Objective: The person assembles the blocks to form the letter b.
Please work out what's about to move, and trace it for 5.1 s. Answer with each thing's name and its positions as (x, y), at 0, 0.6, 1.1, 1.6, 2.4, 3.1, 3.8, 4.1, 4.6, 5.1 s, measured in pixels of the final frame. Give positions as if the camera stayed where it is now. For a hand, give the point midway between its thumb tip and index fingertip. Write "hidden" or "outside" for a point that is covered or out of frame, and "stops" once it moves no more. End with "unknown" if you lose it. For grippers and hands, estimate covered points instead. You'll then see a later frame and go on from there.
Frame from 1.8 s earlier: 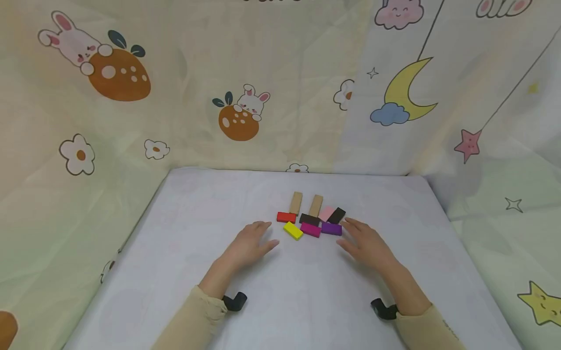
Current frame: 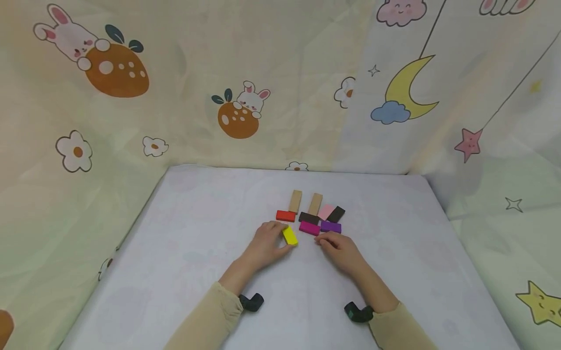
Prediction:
yellow block: (290, 236) (285, 256) stops
red block: (286, 216) (286, 216) (286, 216) (286, 216) (282, 218) (281, 220) (281, 221) (284, 225) (285, 235) (285, 237)
left hand: (292, 238) (286, 258) stops
right hand: (320, 242) (320, 242) (320, 243) (295, 232) (291, 231) (288, 226) (284, 223) (286, 226) (287, 238) (288, 240)

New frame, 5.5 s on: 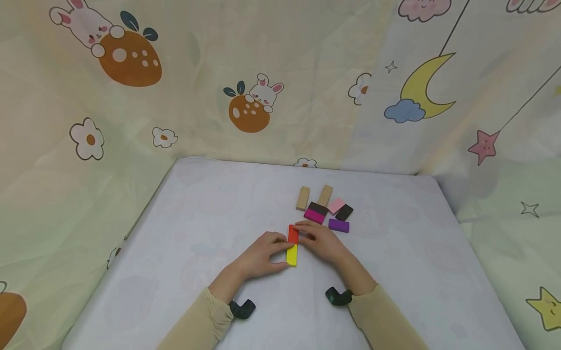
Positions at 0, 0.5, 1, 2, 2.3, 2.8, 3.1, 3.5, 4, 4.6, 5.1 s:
plain wooden block: (303, 198) (303, 198) (303, 198) (301, 198) (300, 201) (299, 201) (299, 201) (297, 203) (293, 211) stops
magenta block: (315, 216) (315, 216) (315, 216) (322, 207) hidden hidden hidden hidden (320, 203) stops
right hand: (297, 235) (296, 235) (298, 230) (304, 215) (305, 210) (304, 200) (304, 201) (301, 203) (297, 211) stops

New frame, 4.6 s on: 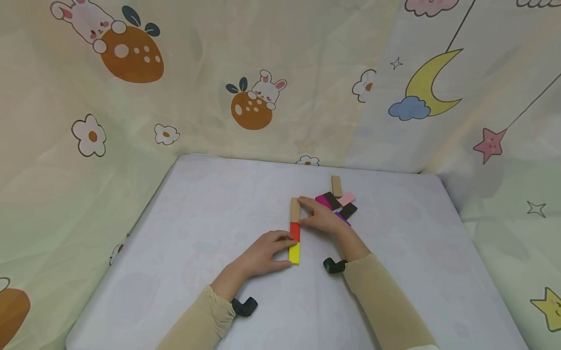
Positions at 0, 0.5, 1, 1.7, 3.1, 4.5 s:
plain wooden block: (337, 186) (337, 186) (337, 186) (337, 186) (351, 186) (359, 187)
right hand: (299, 211) (297, 213) (300, 212) (356, 200) (361, 193) (361, 188)

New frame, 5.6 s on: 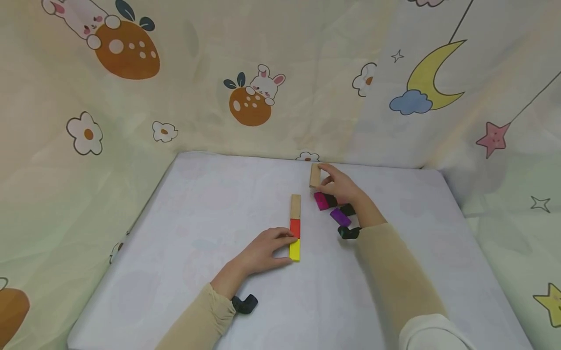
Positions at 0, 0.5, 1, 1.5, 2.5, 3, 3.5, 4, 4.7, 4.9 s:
plain wooden block: (315, 175) (295, 181) (304, 183) (298, 183) stops
purple block: (340, 218) (340, 218) (340, 218) (340, 218) (340, 218) (340, 218) (340, 218) (339, 218) (328, 213) (320, 209)
right hand: (319, 176) (299, 183) (307, 184) (300, 183) (300, 182) (327, 196) (351, 218) (347, 222) (334, 215) (326, 211)

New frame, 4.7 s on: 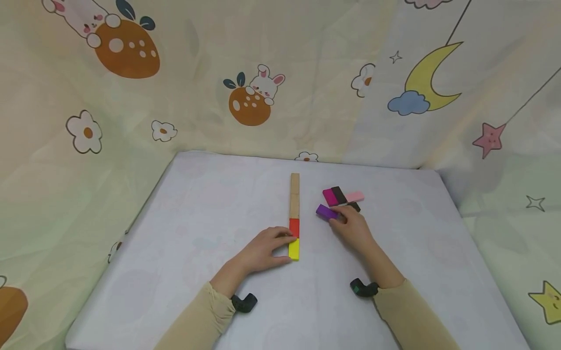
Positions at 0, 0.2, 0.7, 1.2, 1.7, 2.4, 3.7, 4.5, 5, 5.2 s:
purple block: (327, 213) (318, 209) (312, 202) stops
black block: (355, 206) (355, 206) (355, 206) (355, 206) (355, 206) (348, 208) (337, 212) (335, 206) (329, 208) (329, 208)
right hand: (333, 215) (325, 211) (317, 203) (316, 202) (315, 202) (356, 202) (343, 213) (342, 208) (336, 211) (334, 211)

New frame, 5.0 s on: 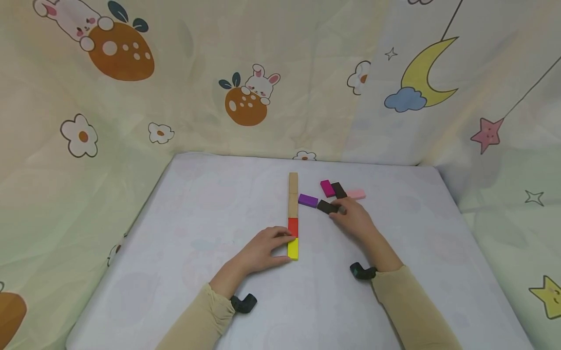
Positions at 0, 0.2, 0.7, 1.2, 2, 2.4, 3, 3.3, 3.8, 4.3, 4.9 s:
light pink block: (356, 194) (356, 194) (356, 194) (356, 194) (352, 194) (356, 197) (355, 200) (356, 201) (352, 207) (345, 219) (338, 226)
right hand: (334, 209) (333, 210) (323, 203) (319, 203) (356, 192) (361, 198) (358, 199) (358, 200) (354, 208) (348, 219) (340, 227)

